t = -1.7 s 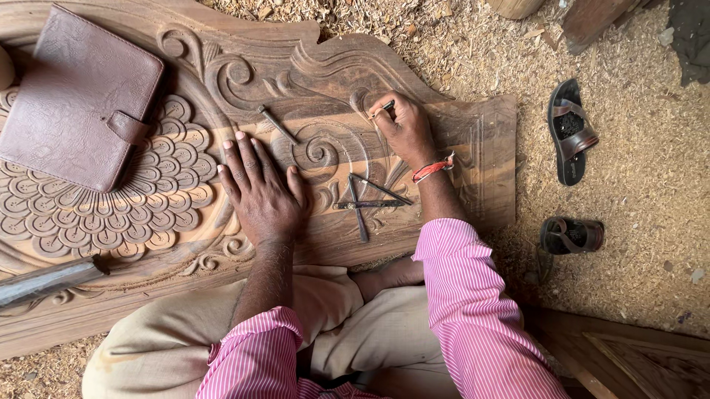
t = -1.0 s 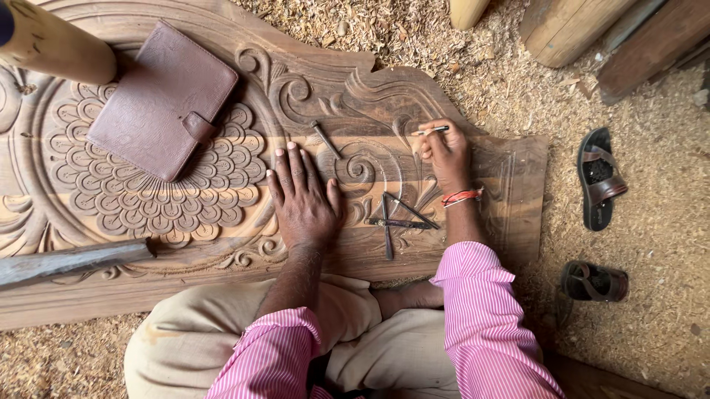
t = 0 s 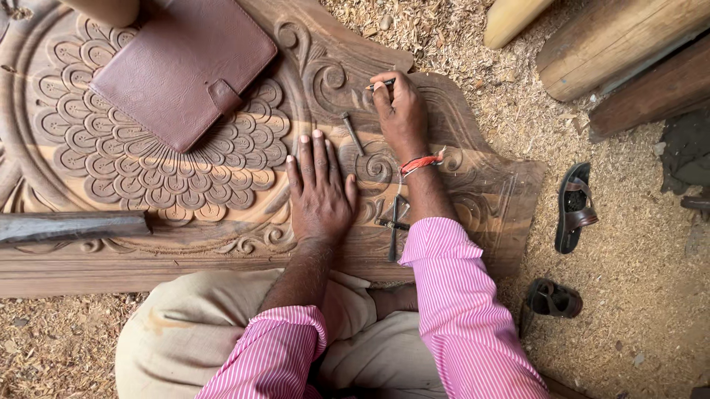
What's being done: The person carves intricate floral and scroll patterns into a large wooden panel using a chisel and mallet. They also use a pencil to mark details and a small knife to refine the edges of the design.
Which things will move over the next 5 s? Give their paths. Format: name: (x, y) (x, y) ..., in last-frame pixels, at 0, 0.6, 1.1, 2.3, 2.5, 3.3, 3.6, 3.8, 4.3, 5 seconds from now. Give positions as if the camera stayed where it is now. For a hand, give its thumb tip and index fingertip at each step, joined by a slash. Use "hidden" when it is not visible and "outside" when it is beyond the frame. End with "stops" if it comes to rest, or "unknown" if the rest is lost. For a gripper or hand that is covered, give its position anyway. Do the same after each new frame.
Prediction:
short dark pencil: (382, 84) (382, 81) (393, 82) (379, 85) (373, 85) (380, 89) (368, 91) (366, 93) (375, 104) (365, 142)
right hand: (378, 83)/(379, 80) (380, 79)/(378, 77) (392, 80)/(388, 79) (377, 85)/(372, 84) (370, 87)/(366, 81) (378, 89)/(372, 88) (364, 93)/(361, 85) (364, 94)/(361, 87) (375, 105)/(372, 102) (357, 140)/(360, 127)

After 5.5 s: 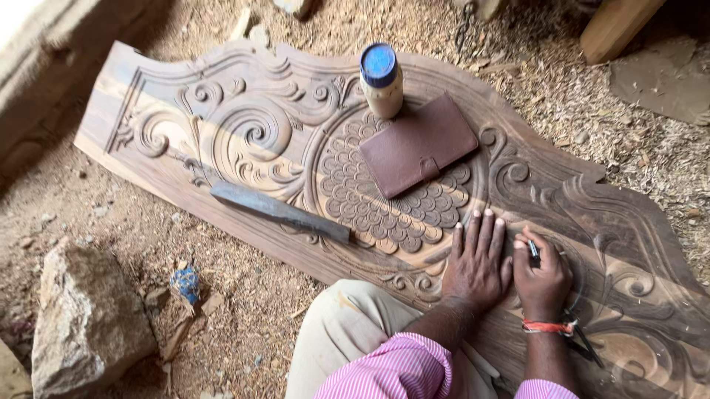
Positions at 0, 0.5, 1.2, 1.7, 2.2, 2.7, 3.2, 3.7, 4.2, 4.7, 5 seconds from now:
short dark pencil: (532, 248) (556, 224) (530, 196) (535, 201) (527, 201) (521, 201) (533, 192) (536, 205) (536, 205) (536, 210) (537, 212)
left hand: (508, 260)/(496, 220) (488, 253)/(475, 215) (477, 258)/(464, 220) (478, 260)/(466, 222) (460, 256)/(456, 223) (465, 260)/(451, 223) (469, 250)/(455, 213) (480, 267)/(466, 231) stops
right hand: (520, 241)/(528, 230) (554, 223)/(552, 216) (529, 197)/(530, 191) (528, 198)/(528, 192) (510, 193)/(508, 190) (515, 197)/(514, 199) (528, 189)/(527, 189) (532, 203)/(532, 198) (529, 204)/(530, 198) (530, 206)/(529, 204) (532, 209)/(531, 208)

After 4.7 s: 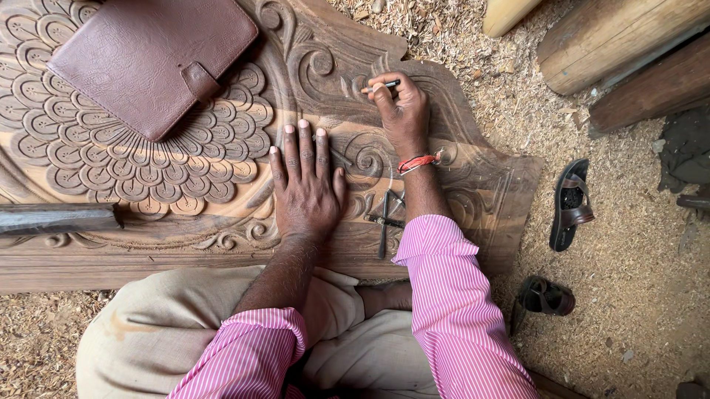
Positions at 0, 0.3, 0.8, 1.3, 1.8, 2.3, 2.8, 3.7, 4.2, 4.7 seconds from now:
short dark pencil: (382, 86) (383, 89) (387, 92) (362, 72) (370, 77) (335, 68) (337, 73) (344, 76) (352, 78) (340, 82)
left hand: (340, 168)/(317, 127) (342, 168)/(318, 128) (341, 168)/(317, 129) (340, 168)/(318, 127) (336, 166)/(315, 126) (306, 161)/(282, 121) (309, 169)/(283, 129) (320, 168)/(295, 128) (321, 168)/(297, 126) (305, 168)/(282, 126)
right hand: (375, 84)/(374, 81) (378, 86)/(376, 86) (382, 91)/(380, 91) (354, 74)/(353, 69) (361, 73)/(360, 69) (330, 63)/(329, 61) (332, 74)/(330, 64) (340, 78)/(339, 70) (345, 77)/(343, 73) (333, 74)/(331, 73)

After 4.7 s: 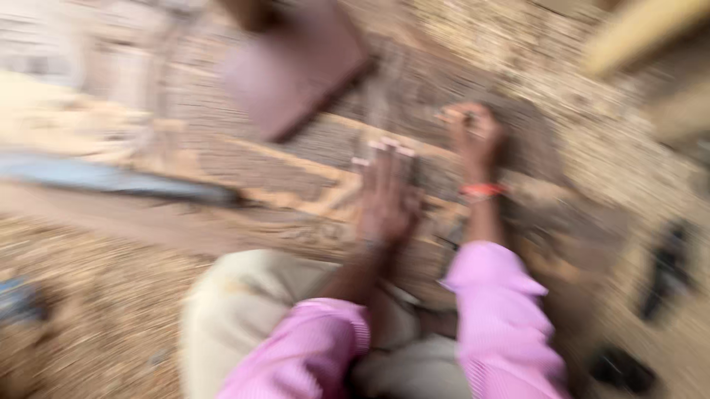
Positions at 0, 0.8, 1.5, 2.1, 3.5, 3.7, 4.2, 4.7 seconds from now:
short dark pencil: (459, 117) (454, 126) (510, 236) (447, 296) (438, 245) (452, 247) (464, 238) (483, 274)
flat steel chisel blade: (465, 253) (465, 253) (465, 253) (465, 253) (489, 261) (476, 267) (481, 266) (534, 262)
left hand: (413, 189)/(402, 149) (414, 190)/(399, 151) (424, 197)/(412, 159) (435, 318)/(453, 299) (438, 245)/(440, 226) (453, 248)/(462, 233) (459, 248)/(468, 227) (477, 281)/(487, 259)
right hand: (454, 109)/(452, 109) (449, 121)/(452, 124) (508, 238)/(509, 231) (440, 299)/(444, 292) (484, 286)/(490, 259) (484, 292)/(487, 268) (480, 289)/(490, 270) (523, 292)/(545, 270)

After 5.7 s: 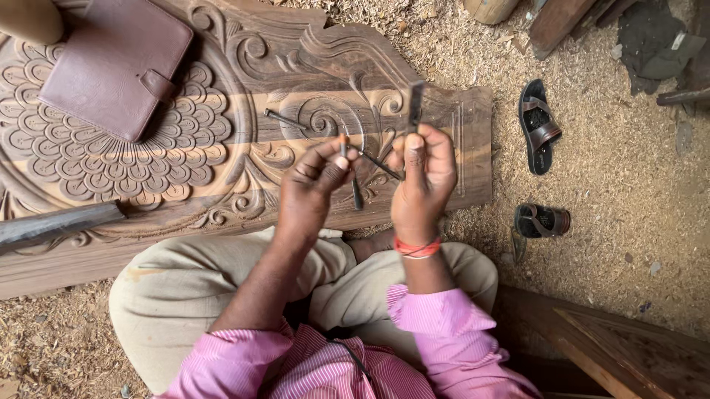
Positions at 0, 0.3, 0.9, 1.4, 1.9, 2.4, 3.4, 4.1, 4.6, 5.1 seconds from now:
short dark pencil: (343, 150) (340, 141) (357, 167) (345, 144) (365, 175) (345, 149) (343, 175) (382, 228) (374, 211) (364, 215)
flat steel chisel blade: (415, 109) (355, 154) (424, 108) (354, 160) (426, 108) (351, 163) (369, 192) (502, 195) (398, 248) (426, 256)
left hand: (345, 162)/(347, 142) (340, 157)/(341, 136) (357, 175)/(360, 157) (344, 162)/(345, 141) (365, 188)/(369, 169) (344, 165)/(343, 144) (342, 187)/(348, 172) (378, 245)/(381, 221) (371, 241)/(372, 207) (362, 241)/(360, 212)
right hand: (410, 143)/(408, 132) (364, 173)/(361, 149) (416, 135)/(424, 106) (364, 178)/(365, 166) (418, 137)/(415, 127) (362, 181)/(362, 158) (372, 214)/(365, 198) (478, 216)/(490, 184) (391, 267)/(402, 236) (415, 265)/(428, 237)

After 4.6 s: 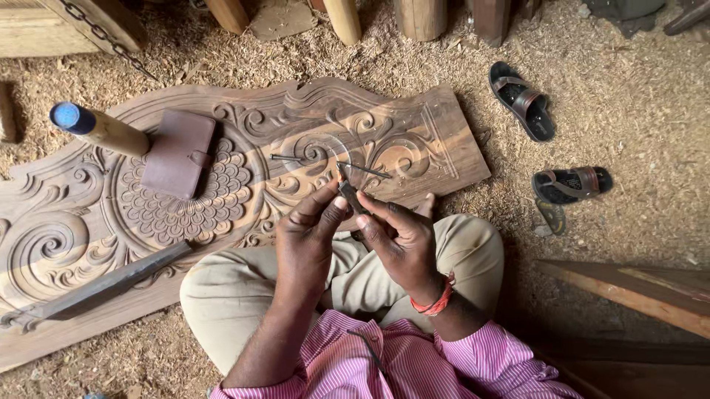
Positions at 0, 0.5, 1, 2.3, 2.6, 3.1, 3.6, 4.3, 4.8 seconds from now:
flat steel chisel blade: (352, 198) (362, 193) (357, 202) (358, 197) (374, 186) (357, 195) (373, 188) (359, 201) (355, 203)
left hand: (342, 204)/(342, 181) (342, 209)/(341, 190) (355, 217)/(353, 193) (352, 208)/(348, 181) (367, 220)/(367, 198) (353, 206)/(349, 180) (352, 216)/(349, 192) (349, 211)/(350, 186) (347, 212)/(347, 184)
right hand: (364, 221)/(364, 194) (373, 211)/(374, 185) (369, 221)/(370, 197) (372, 219)/(373, 193) (382, 208)/(386, 180) (373, 221)/(372, 195) (383, 211)/(385, 185) (371, 218)/(370, 193) (367, 224)/(368, 198)

